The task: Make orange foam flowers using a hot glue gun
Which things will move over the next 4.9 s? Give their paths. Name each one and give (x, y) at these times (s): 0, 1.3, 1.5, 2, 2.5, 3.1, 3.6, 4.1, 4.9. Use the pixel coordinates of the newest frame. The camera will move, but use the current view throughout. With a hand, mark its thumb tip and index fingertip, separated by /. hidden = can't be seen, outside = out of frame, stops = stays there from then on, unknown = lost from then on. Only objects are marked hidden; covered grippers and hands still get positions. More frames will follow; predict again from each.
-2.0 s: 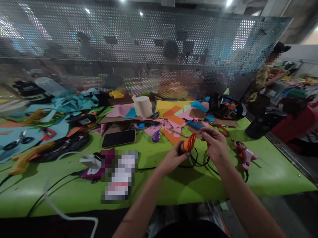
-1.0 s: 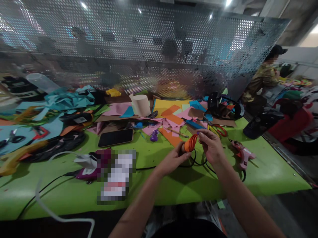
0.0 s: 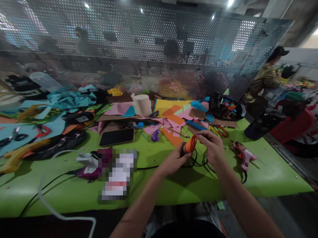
left hand: (193, 153)/(191, 147) (194, 154)/(192, 144) (193, 153)/(191, 145) (191, 151)/(191, 143) (190, 151)/(193, 144) (192, 149)/(192, 146) (190, 147)/(192, 144) (190, 147)/(192, 144) (187, 144)/(194, 155)

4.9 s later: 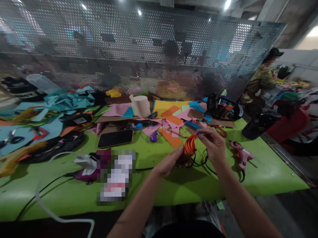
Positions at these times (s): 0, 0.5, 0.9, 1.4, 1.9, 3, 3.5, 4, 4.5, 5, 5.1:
orange foam flower: (190, 145) (190, 145) (191, 144) (185, 139) (166, 132) hidden hidden (165, 136) stops
purple ribbon bundle: (154, 136) (154, 136) (154, 136) (154, 136) (154, 136) (154, 136) (162, 133) (183, 142) (181, 144) (181, 140) (180, 140)
left hand: (185, 145)/(192, 155) (186, 145)/(190, 157) (187, 147)/(192, 152) (189, 152)/(186, 142) (168, 142)/(166, 143) (156, 136)/(149, 135) (167, 134)/(162, 133) (188, 147)/(180, 146) (185, 148)/(177, 147) (185, 144)/(181, 140) (184, 143)/(181, 141)
right hand: (198, 135)/(198, 132) (199, 135)/(199, 130) (201, 132)/(199, 129) (204, 131)/(200, 128) (207, 130)/(202, 128) (205, 131)/(204, 136) (193, 138)/(192, 133) (190, 140)/(190, 137) (189, 141)/(191, 141) (195, 137)/(196, 138) (194, 138)/(196, 138)

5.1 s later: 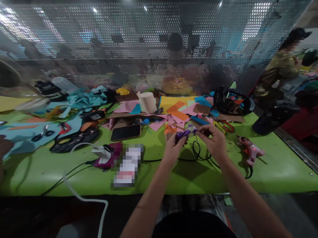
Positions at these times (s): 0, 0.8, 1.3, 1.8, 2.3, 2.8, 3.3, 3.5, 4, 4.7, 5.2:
purple ribbon bundle: (183, 134) (182, 138) (183, 137) (183, 139) (183, 140) stops
left hand: (187, 137)/(185, 136) (188, 137)/(185, 138) (188, 137)/(186, 135) (187, 137)/(185, 138) (189, 139)/(184, 138) (188, 140)/(185, 140) (186, 137)/(184, 142) (187, 136)/(184, 141) (187, 137)/(185, 141) (190, 138)/(187, 140) (192, 140)/(188, 142)
right hand: (198, 132)/(199, 132) (191, 137)/(192, 135) (190, 138)/(190, 136) (189, 140)/(186, 133) (187, 141)/(185, 136) (188, 140)/(185, 137) (188, 140)/(185, 137) (188, 139)/(186, 136) (188, 139)/(188, 140) (189, 138)/(191, 136) (194, 132)/(197, 131)

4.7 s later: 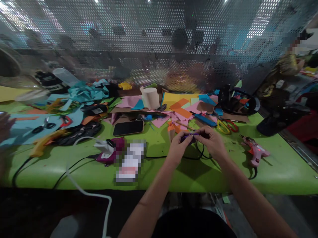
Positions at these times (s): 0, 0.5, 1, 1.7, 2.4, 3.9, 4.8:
left hand: (195, 136)/(192, 137) (198, 138)/(193, 140) (193, 134)/(189, 137) (192, 134)/(190, 135) (191, 133)/(189, 134) (191, 135)/(185, 135) (192, 134)/(185, 133)
right hand: (194, 135)/(195, 134) (200, 130)/(202, 129) (206, 128)/(206, 128) (203, 129)/(202, 128) (198, 132)/(198, 130) (204, 132)/(203, 132) (197, 135)/(198, 136)

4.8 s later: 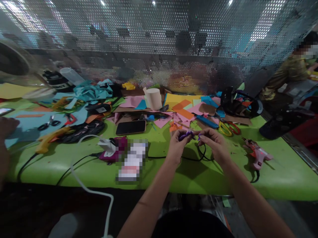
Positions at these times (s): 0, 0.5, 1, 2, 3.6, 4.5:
purple ribbon bundle: (186, 136) (186, 136) (186, 135) hidden (167, 138) (167, 138)
left hand: (194, 136)/(187, 135) (193, 135)/(186, 135) (192, 135)/(187, 129) (171, 128)/(163, 117) unknown
right hand: (200, 136)/(200, 137) (201, 135)/(202, 136) (200, 135)/(200, 134) (196, 137)/(196, 134) (171, 153)/(175, 125) (156, 165)/(157, 137)

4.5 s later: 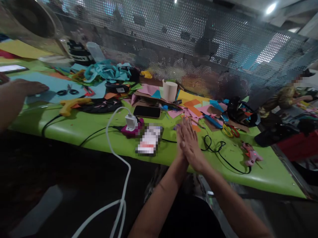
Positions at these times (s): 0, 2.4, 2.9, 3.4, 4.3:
left hand: (181, 132)/(184, 120) (181, 129)/(192, 119) unknown
right hand: (180, 140)/(181, 120) (186, 113)/(186, 103) (177, 135)/(177, 121) (181, 132)/(182, 119) (181, 130)/(182, 116)

